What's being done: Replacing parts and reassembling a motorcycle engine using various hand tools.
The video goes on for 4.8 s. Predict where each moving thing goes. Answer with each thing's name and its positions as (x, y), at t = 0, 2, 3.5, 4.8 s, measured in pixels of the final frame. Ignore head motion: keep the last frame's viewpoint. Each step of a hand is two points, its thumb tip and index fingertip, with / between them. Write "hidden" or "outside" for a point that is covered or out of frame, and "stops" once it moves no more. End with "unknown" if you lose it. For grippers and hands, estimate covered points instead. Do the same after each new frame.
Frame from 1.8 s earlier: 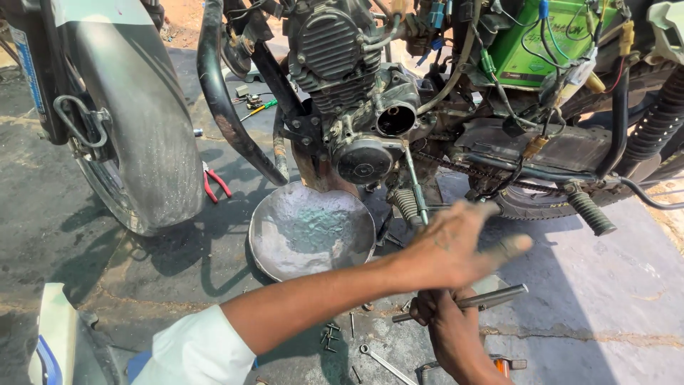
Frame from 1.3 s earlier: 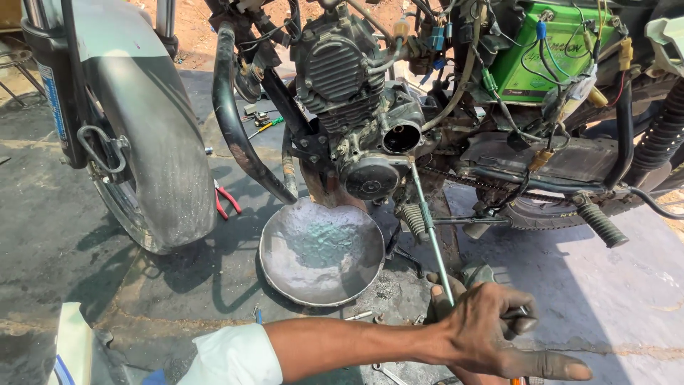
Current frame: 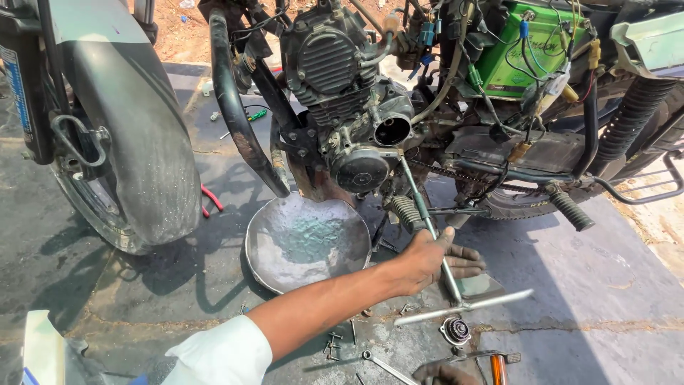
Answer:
large steel T-handle socket wrench: (436, 241) (431, 246) hidden (404, 269)
left hand: (448, 226)/(463, 250) (408, 174)/(409, 177) (354, 197)/(364, 200) (393, 223)/(399, 230)
right hand: (433, 370)/(431, 364) (472, 343)/(459, 334) unknown

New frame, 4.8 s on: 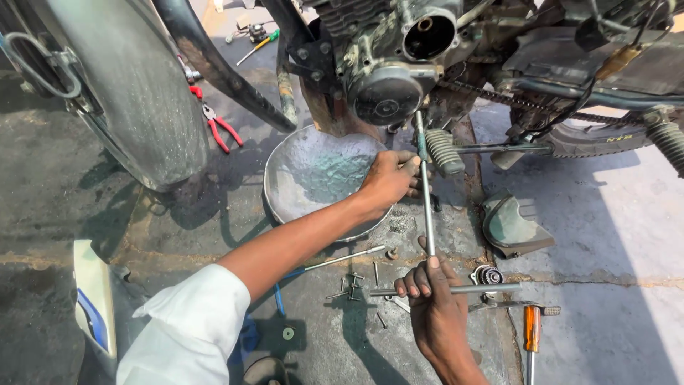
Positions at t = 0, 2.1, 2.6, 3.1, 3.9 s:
large steel T-handle socket wrench: (429, 214) (428, 185) (422, 193) (432, 193) (432, 191)
left hand: (420, 159)/(428, 167) (440, 208)/(436, 219) (439, 201)/(438, 213) (439, 205)/(446, 221) (290, 198)/(267, 191)
right hand: (434, 258)/(419, 240) (433, 263)/(463, 255) (419, 288)/(410, 281) (434, 281)/(453, 269) (439, 266)/(447, 265)

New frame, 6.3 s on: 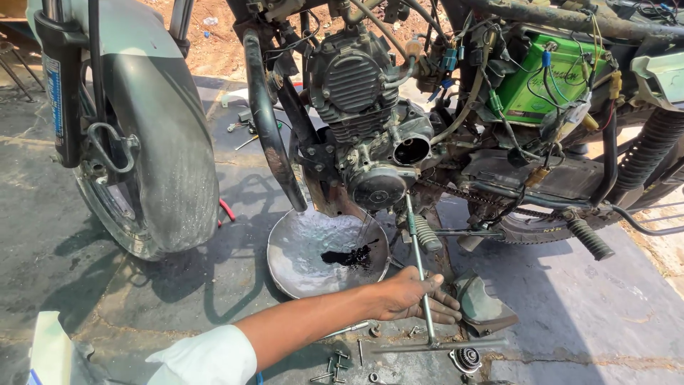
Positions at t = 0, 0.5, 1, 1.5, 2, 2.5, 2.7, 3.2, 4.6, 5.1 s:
large steel T-handle socket wrench: (421, 273) (424, 270) (422, 273) (425, 273) (426, 268) (425, 269) (422, 273) (404, 278) hidden hidden
long steel bolt: hidden hidden hidden hidden hidden hidden hidden (444, 218) (388, 290) hidden
left hand: (440, 275)/(441, 288) (441, 260)/(439, 274) (434, 251)/(430, 257) (436, 246)/(434, 250) (440, 245)/(439, 250) (440, 244)/(434, 251) (434, 242)/(430, 250) (411, 253)/(414, 261) unknown

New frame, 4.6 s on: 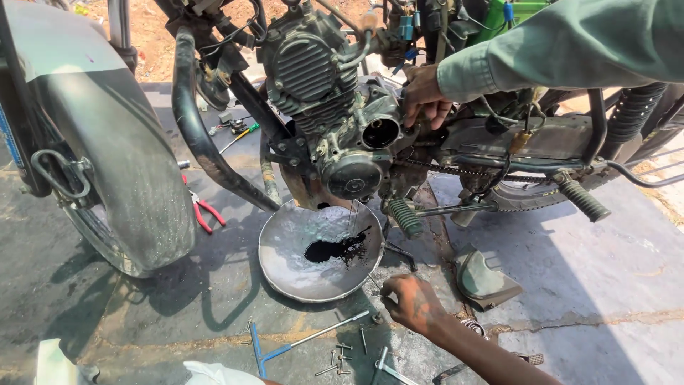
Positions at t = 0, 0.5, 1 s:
right hand: (386, 299)/(386, 293) (392, 367)/(396, 364) (357, 323)/(356, 316)

